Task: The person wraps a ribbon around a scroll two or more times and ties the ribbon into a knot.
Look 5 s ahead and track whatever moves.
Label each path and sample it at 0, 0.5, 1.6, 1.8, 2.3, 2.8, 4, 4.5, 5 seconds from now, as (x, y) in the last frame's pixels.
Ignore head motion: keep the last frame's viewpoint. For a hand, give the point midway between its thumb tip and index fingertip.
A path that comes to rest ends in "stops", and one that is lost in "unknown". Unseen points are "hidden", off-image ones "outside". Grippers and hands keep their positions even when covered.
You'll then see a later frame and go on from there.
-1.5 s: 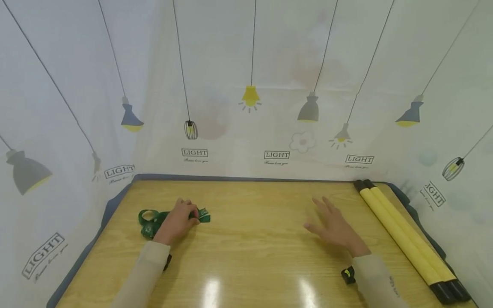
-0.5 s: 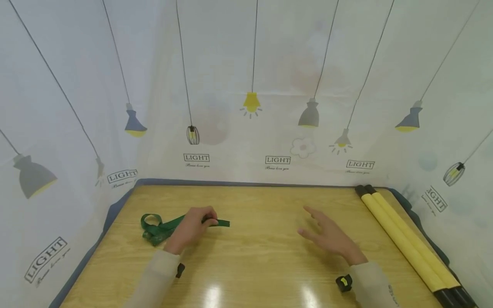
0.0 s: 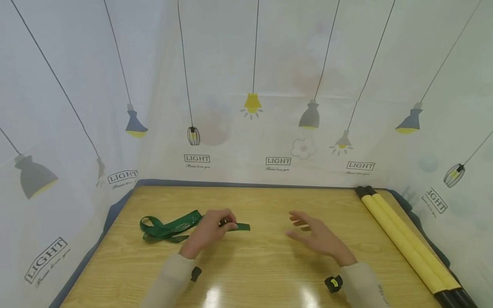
green ribbon: (168, 229) (175, 232) (180, 234) (179, 235) (181, 236) (238, 227) (230, 227) stops
left hand: (239, 223) (255, 228) (261, 231) (255, 233) (244, 230) (236, 228) (210, 232) (201, 233) (197, 234)
right hand: (286, 218) (271, 228) (272, 232) (272, 231) (276, 226) (285, 221) (310, 212) (320, 210) (327, 211)

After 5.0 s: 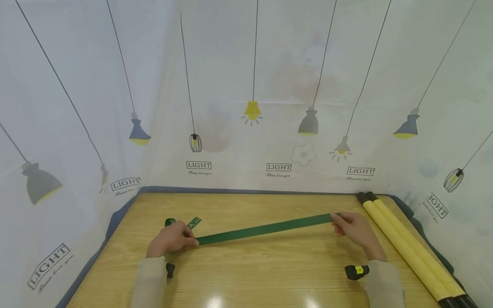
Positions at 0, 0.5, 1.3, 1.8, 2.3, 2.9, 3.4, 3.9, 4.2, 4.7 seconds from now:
right hand: (328, 216) (340, 218) (352, 232) (354, 239) (353, 228) (368, 209) (381, 224) (388, 229) (387, 228) (387, 225)

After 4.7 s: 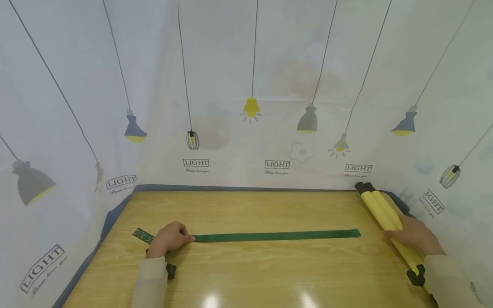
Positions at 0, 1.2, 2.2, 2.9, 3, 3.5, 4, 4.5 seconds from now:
bundle of yellow scrolls with black ends: (405, 237) (338, 228) (270, 239) (257, 244) stops
right hand: (384, 222) (329, 210) (265, 222) (251, 226) (252, 226) (262, 222) (283, 223) (286, 234)

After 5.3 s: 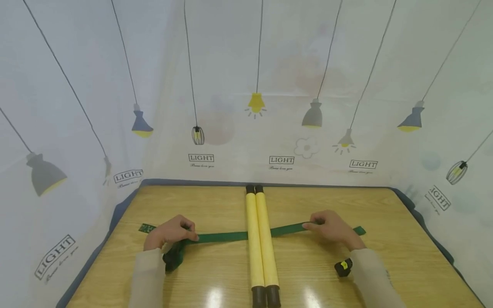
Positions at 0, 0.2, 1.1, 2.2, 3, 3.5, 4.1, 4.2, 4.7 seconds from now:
green ribbon: (235, 236) (236, 238) (243, 242) (246, 244) (274, 240) stops
left hand: (196, 235) (195, 236) (193, 242) (160, 249) (142, 237) (135, 232) (140, 229) (145, 227) (186, 232)
right hand: (307, 224) (312, 223) (338, 217) (375, 208) (399, 211) (408, 218) (396, 215) (389, 214) (345, 219)

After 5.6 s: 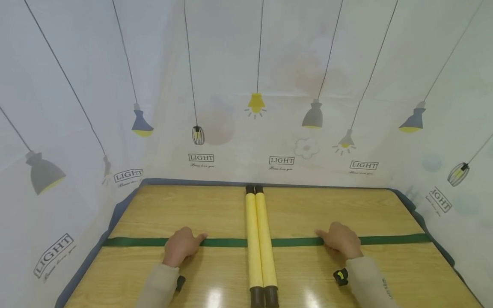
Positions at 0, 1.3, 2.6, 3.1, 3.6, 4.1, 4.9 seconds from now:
green ribbon: (273, 242) (274, 242) (275, 241) (275, 239) (265, 209) (264, 209) (263, 214)
left hand: (204, 239) (206, 234) (241, 204) (254, 205) (261, 202) (264, 205) (265, 207)
right hand: (320, 235) (319, 230) (291, 200) (279, 198) (267, 206) (261, 210) (263, 210)

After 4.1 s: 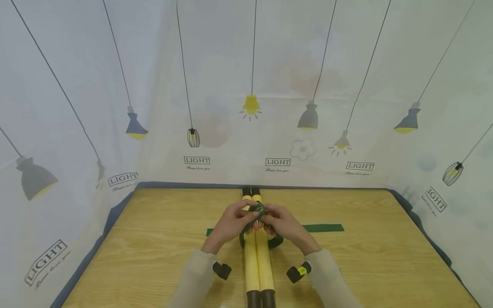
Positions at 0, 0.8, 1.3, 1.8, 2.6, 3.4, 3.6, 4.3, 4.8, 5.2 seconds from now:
green ribbon: (260, 210) (260, 216) (259, 217) (260, 224) (262, 221) (257, 227) stops
left hand: (260, 207) (261, 209) (260, 212) (256, 214) (254, 213) (248, 213) (248, 213) (243, 214) (228, 219) (217, 222)
right hand: (257, 212) (260, 212) (260, 212) (261, 207) (257, 225) (268, 211) (267, 212) (274, 204) (285, 208) (297, 212)

